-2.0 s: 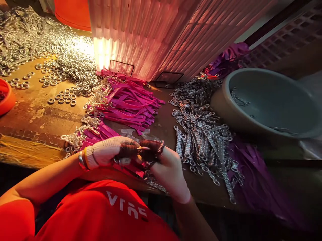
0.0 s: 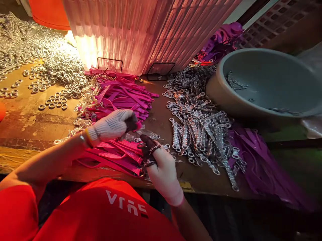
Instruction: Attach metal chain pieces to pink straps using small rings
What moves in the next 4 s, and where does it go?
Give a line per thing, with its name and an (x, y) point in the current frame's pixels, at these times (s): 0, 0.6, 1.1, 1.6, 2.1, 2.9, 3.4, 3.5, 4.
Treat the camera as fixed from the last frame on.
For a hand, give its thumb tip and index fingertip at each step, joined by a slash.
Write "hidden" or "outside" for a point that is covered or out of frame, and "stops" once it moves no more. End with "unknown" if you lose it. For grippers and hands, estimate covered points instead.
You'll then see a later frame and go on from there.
silver metal chain piece: (153, 149) (141, 156) (139, 158) (143, 156) hidden hidden hidden hidden hidden
pink strap with clasp: (122, 107) (112, 134) (112, 134) (111, 132) (120, 140) hidden hidden hidden hidden
silver metal chain piece: hidden hidden hidden hidden (177, 133) (165, 132) (147, 142) (146, 143) (140, 146)
handful of small metal rings: hidden hidden hidden hidden (93, 146) (117, 155) (116, 160) stops
left hand: (134, 124)/(137, 127) (126, 160)/(127, 165) (126, 159)/(127, 165) (116, 151)/(122, 155) (105, 126)/(112, 133) (126, 155)/(133, 138) (130, 147)/(128, 148) (129, 146)/(124, 153) (129, 142)/(124, 155)
right hand: (149, 155)/(138, 144) (143, 166)/(136, 161) (142, 169)/(137, 169) (146, 163)/(141, 161) (173, 137)/(174, 136) (155, 135)/(151, 131) (133, 149)/(130, 140) (135, 148)/(131, 139) (135, 153)/(136, 158)

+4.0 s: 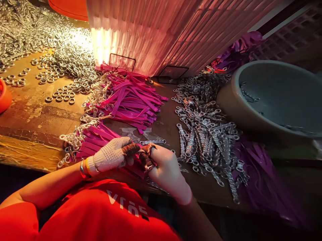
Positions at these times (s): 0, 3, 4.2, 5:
silver metal chain piece: hidden (183, 127) (157, 162) (152, 151)
bunch of pink straps: hidden hidden (119, 98) (125, 89)
handful of small metal rings: (124, 163) (121, 145) (121, 178) hidden
left hand: (140, 145)/(133, 157) (131, 125)/(138, 139) (149, 165)/(138, 178) unknown
right hand: (144, 156)/(144, 161) (181, 131)/(182, 130) (145, 167)/(137, 149) (146, 152)/(146, 160)

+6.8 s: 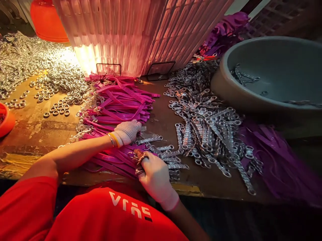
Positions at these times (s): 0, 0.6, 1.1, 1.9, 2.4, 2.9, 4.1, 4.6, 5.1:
silver metal chain piece: (142, 158) (153, 141) (144, 147) (143, 159) hidden hidden hidden hidden hidden
bunch of pink straps: (113, 125) (117, 116) (117, 116) (117, 116) (117, 116) hidden hidden hidden hidden
pink strap with clasp: hidden (106, 126) (105, 133) (106, 137) hidden hidden hidden hidden hidden
silver metal chain piece: hidden hidden hidden (178, 134) (181, 135) hidden (148, 141) (143, 143) (179, 132)
handful of small metal rings: hidden hidden hidden hidden (127, 144) (128, 143) (123, 158) hidden hidden
left hand: (136, 132)/(138, 131) (136, 131)/(132, 136) (136, 148)/(138, 152) (132, 157)/(134, 162) (132, 136)/(136, 132) (131, 135)/(133, 131) (135, 144)/(137, 147) (131, 143)/(131, 145) unknown
right hand: (141, 165)/(137, 161) (150, 149)/(141, 141) (146, 154)/(143, 155) (146, 167)/(143, 169) (188, 126)/(189, 126) unknown

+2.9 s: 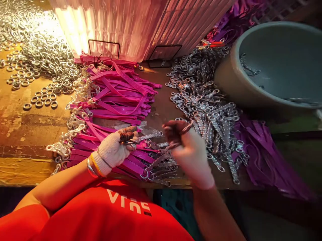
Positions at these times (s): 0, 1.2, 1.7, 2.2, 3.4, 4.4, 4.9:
silver metal chain piece: hidden (160, 148) (151, 148) (193, 135) (154, 143) (160, 159) hidden
pink strap with clasp: hidden hidden hidden hidden (103, 135) (124, 144) (122, 148)
handful of small metal rings: (129, 143) (125, 163) hidden hidden hidden hidden hidden
left hand: (133, 134)/(135, 129) (141, 149)/(141, 149) (133, 145)/(135, 147) unknown

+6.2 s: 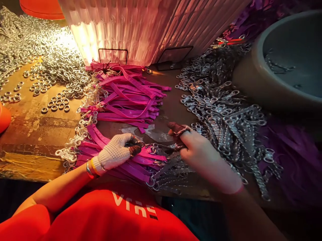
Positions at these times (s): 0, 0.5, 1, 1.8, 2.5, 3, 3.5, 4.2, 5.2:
silver metal chain piece: (182, 132) (156, 150) (156, 151) (172, 139) (155, 151) (148, 157) (171, 167) hidden hidden
pink strap with clasp: hidden hidden hidden (128, 100) (119, 122) (122, 124) (124, 148) hidden hidden
silver metal chain piece: hidden hidden hidden hidden hidden hidden hidden (184, 148) (156, 161)
handful of small metal rings: hidden hidden hidden hidden hidden hidden hidden (125, 156) (127, 169)
left hand: (141, 147)/(139, 149) (143, 154)/(139, 162) (148, 148)/(140, 157) (148, 119)/(144, 125) (139, 157)/(141, 160) (134, 159)/(135, 164) (94, 129)/(97, 129) (139, 148)/(142, 140) (146, 151)/(139, 159)
right hand: (180, 144)/(162, 129) (147, 157)/(135, 149) (151, 161)/(151, 162) (167, 147)/(154, 134) (154, 162)/(144, 150) (149, 169)/(143, 166) (179, 171)/(170, 167) (186, 140)/(177, 133) (147, 165)/(147, 163)

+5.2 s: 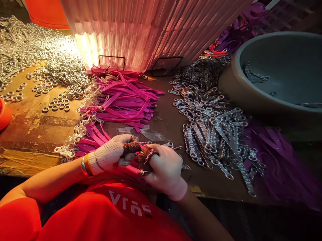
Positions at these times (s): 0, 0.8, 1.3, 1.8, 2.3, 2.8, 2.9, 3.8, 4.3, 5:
silver metal chain piece: (149, 155) (169, 133) (155, 148) (148, 152) (166, 162) hidden hidden hidden hidden hidden
pink strap with clasp: hidden (133, 94) (127, 123) (127, 127) (119, 147) hidden hidden hidden hidden hidden
silver metal chain piece: hidden hidden hidden hidden hidden (190, 133) (193, 132) (162, 155) (147, 163) (189, 147)
handful of small metal rings: (122, 161) hidden hidden hidden hidden hidden hidden hidden (126, 166) hidden
left hand: (140, 144)/(134, 152) (150, 115)/(147, 120) (137, 151)/(138, 151) (134, 156)/(135, 160) (92, 129)/(93, 127) (141, 145)/(143, 132) (140, 148)/(141, 132) (139, 156)/(143, 144) (144, 150)/(143, 150) (161, 116)/(165, 117)
right hand: (141, 157)/(141, 157) (160, 140)/(151, 129) (157, 156)/(149, 150) (150, 164)/(144, 162) (168, 163)/(167, 164) (197, 132)/(196, 132) (196, 132)/(197, 131) (141, 161)/(136, 148) (141, 168)/(145, 172) (176, 149)/(169, 134)

